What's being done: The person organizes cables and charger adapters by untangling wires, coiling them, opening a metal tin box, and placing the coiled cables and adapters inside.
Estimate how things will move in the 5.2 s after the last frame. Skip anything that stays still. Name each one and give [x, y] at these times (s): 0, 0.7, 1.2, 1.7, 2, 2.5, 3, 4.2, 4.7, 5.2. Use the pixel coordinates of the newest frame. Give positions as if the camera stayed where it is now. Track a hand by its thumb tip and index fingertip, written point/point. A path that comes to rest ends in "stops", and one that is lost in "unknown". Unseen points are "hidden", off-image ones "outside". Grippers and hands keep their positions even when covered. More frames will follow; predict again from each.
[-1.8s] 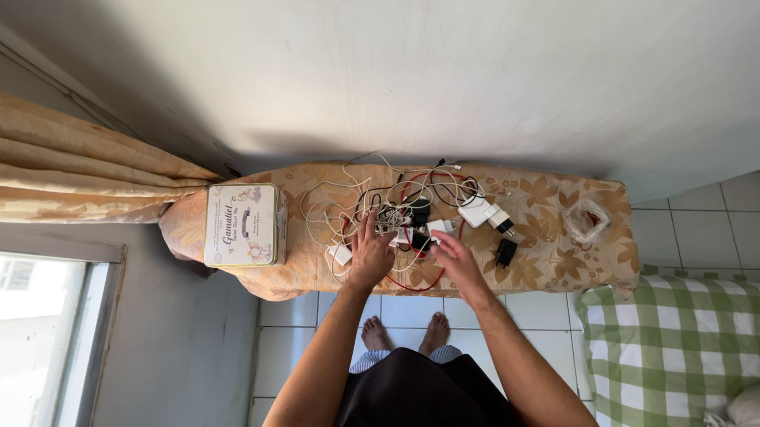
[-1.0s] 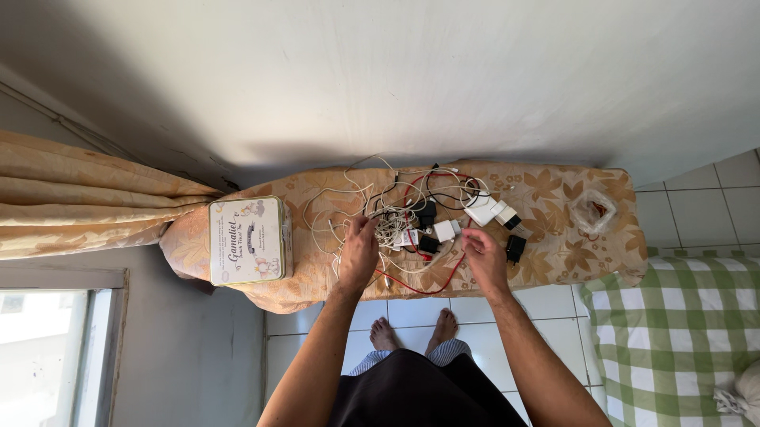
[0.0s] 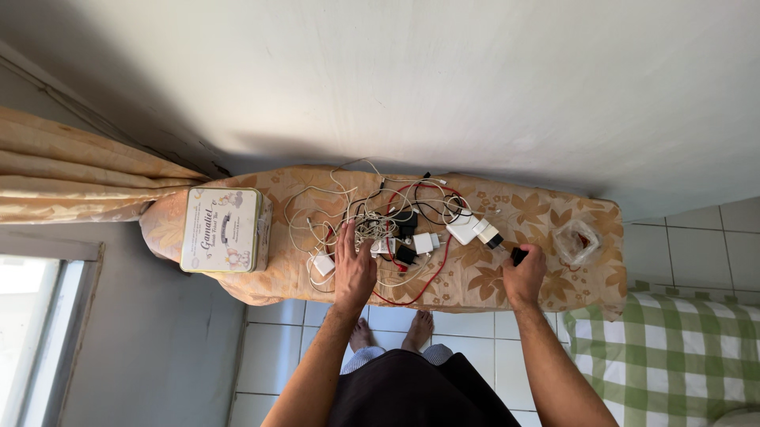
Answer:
large white charger with cream plug adapter: [471, 229] [475, 228] [486, 227] stops
small white charger: [426, 242] [426, 242] [426, 242] [426, 242] [426, 242] [428, 241] [451, 240] stops
white USB cable: [389, 251] [389, 251] [389, 251] [389, 251] [389, 251] [389, 251] [389, 251] [389, 251] [378, 237] [400, 219]
left hand: [371, 257]/[370, 240] [396, 273]/[392, 256] [403, 273]/[402, 254] [387, 269]/[385, 250] [379, 270]/[381, 261] [340, 262]/[333, 247] [309, 232]/[309, 224] [346, 235]/[342, 226] [351, 227]/[348, 223] [371, 225]/[374, 220]
right hand: [508, 260]/[522, 247] [469, 237]/[487, 216] [477, 244]/[501, 219] [479, 237]/[506, 206] [450, 243]/[452, 223] [420, 253]/[426, 228] [441, 249]/[454, 224] [393, 256]/[391, 250] [405, 250]/[401, 243] [391, 223]/[394, 204]

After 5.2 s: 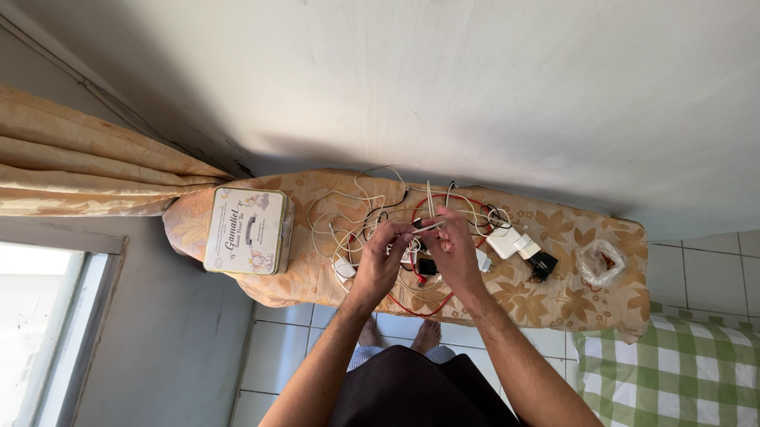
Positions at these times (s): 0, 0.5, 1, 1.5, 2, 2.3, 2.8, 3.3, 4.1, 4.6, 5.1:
white USB cable: [422, 228] [475, 219] [485, 202] [476, 208] [451, 234] [444, 251] [444, 268] [446, 270] [451, 270] [504, 298] [484, 311]
left hand: [409, 236]/[412, 232] [410, 249]/[410, 245] [375, 230]/[387, 247] [380, 239]/[389, 242] [409, 254]/[398, 232] [430, 248]/[431, 247] [438, 252]/[444, 255] [448, 262]/[451, 261] [422, 273]/[435, 271] [382, 238]/[385, 212] [433, 246]/[440, 233]
right hand: [425, 235]/[429, 216] [541, 202]/[516, 215] [559, 222]/[551, 226] [543, 248]/[537, 241] [489, 270]/[492, 286] [480, 282]/[500, 295] [466, 294]/[481, 295] [497, 269]/[486, 277] [512, 223]/[504, 225] [603, 237]/[589, 224] [528, 263]/[510, 264]

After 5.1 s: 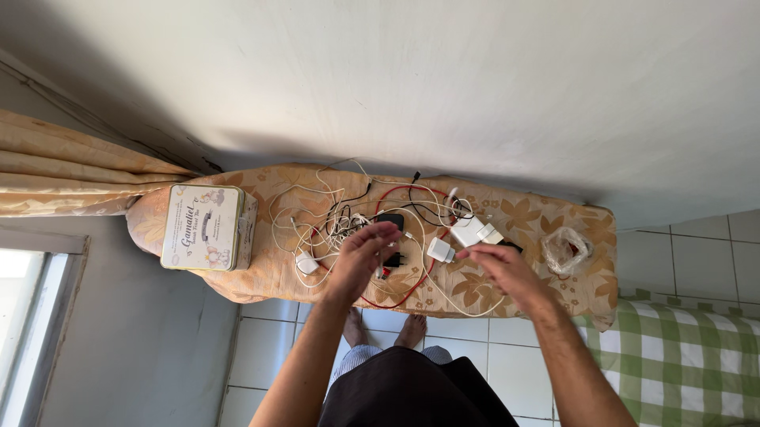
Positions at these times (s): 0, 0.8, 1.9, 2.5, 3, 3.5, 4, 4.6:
white USB cable: [457, 304] [451, 247] [452, 308] [423, 307] [402, 290] [384, 252] [366, 217] [379, 249]
left hand: [382, 238]/[390, 225] [453, 250]/[453, 253] [445, 260]/[431, 243] [396, 244]/[404, 230] [397, 255]/[408, 256] [381, 245]/[390, 235] [358, 203]/[371, 194] [380, 232]/[381, 261]
right hand: [475, 252]/[461, 254] [450, 278]/[449, 274] [479, 265]/[475, 257] [450, 257]/[449, 238] [405, 249]/[391, 207] [391, 227]/[382, 212] [375, 243]/[377, 250] [396, 236]/[394, 232]

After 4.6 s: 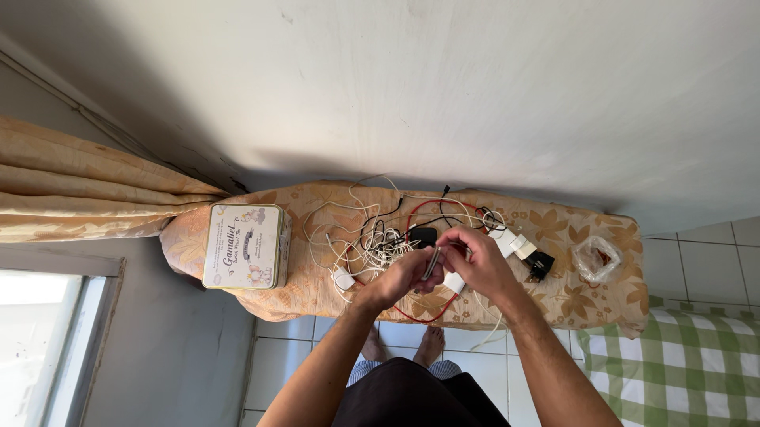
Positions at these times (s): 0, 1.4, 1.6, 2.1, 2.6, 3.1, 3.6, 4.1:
white USB cable: [431, 264] [444, 258] [414, 237] [436, 268] [435, 268] [413, 248] [428, 272] [415, 249]
left hand: [433, 247]/[435, 276] [448, 245]/[462, 258] [410, 209]/[429, 220] [440, 253]/[448, 273] [435, 244]/[441, 262] [410, 228]/[423, 241] [427, 254]/[439, 276] [400, 227]/[420, 235]
right hand: [446, 251]/[443, 247] [444, 257]/[438, 257] [426, 279]/[415, 265] [453, 253]/[453, 251] [432, 254]/[423, 246] [433, 283]/[426, 275] [441, 245]/[439, 235] [418, 284]/[415, 284]

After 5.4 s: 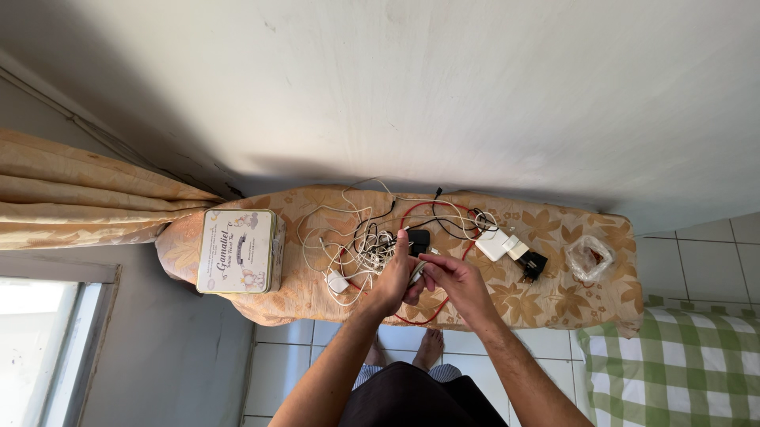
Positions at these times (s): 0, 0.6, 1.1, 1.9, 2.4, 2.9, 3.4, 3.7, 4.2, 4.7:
white USB cable: [418, 272] [419, 278] [418, 275] [427, 276] [432, 278] [434, 272] [433, 269] [440, 268] [446, 268] [457, 272]
left hand: [400, 232]/[425, 285] [393, 226]/[425, 250] [393, 231]/[405, 245] [419, 252]/[432, 264] [429, 273]/[442, 292] [433, 282]/[432, 297] [434, 279]/[428, 288] [435, 279]/[434, 283] [437, 285]/[430, 283] [453, 281]/[453, 283]
right hand: [429, 269]/[419, 258] [426, 270]/[422, 260] [415, 281]/[416, 261] [437, 259]/[432, 264] [437, 268]/[430, 273] [440, 265]/[433, 268] [443, 263]/[433, 257] [435, 274]/[433, 269] [438, 268]/[437, 267] [452, 272]/[447, 272]

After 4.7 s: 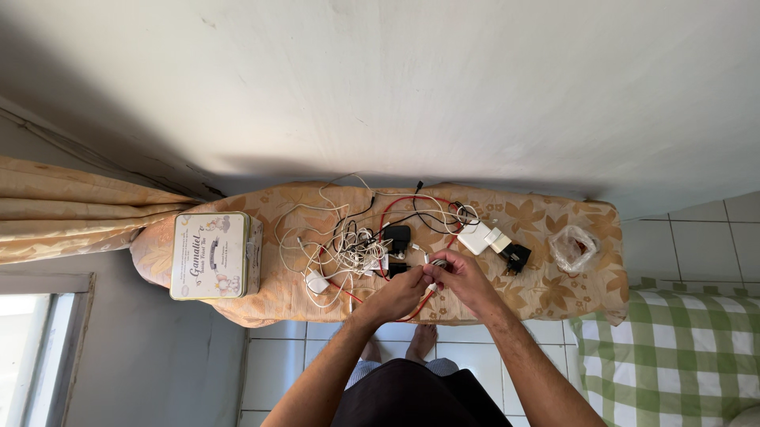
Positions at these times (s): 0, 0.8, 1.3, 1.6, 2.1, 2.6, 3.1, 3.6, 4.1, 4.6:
white USB cable: [435, 267] [446, 257] [452, 258] [453, 258] [451, 258] [435, 257] [417, 259] [408, 258] [411, 261] [415, 260]
small rubber band: hidden hidden [571, 268] [568, 268] [544, 279] [455, 282] [426, 269] [423, 268] [425, 265] [404, 267]
left hand: [430, 276]/[431, 278] [447, 266]/[443, 275] [456, 266]/[455, 280] [456, 267]/[457, 281] [452, 265]/[457, 280] [435, 264]/[438, 278] [414, 266]/[423, 278] [404, 262]/[415, 275] [406, 269]/[418, 282] [406, 277]/[408, 280]
right hand: [428, 267]/[424, 267] [520, 277]/[517, 274] [569, 279]/[572, 270] [566, 273]/[570, 270] [547, 278]/[550, 278] [472, 279]/[460, 282] [436, 267]/[428, 265] [430, 269]/[424, 268] [445, 268]/[432, 257] [404, 271]/[405, 244]

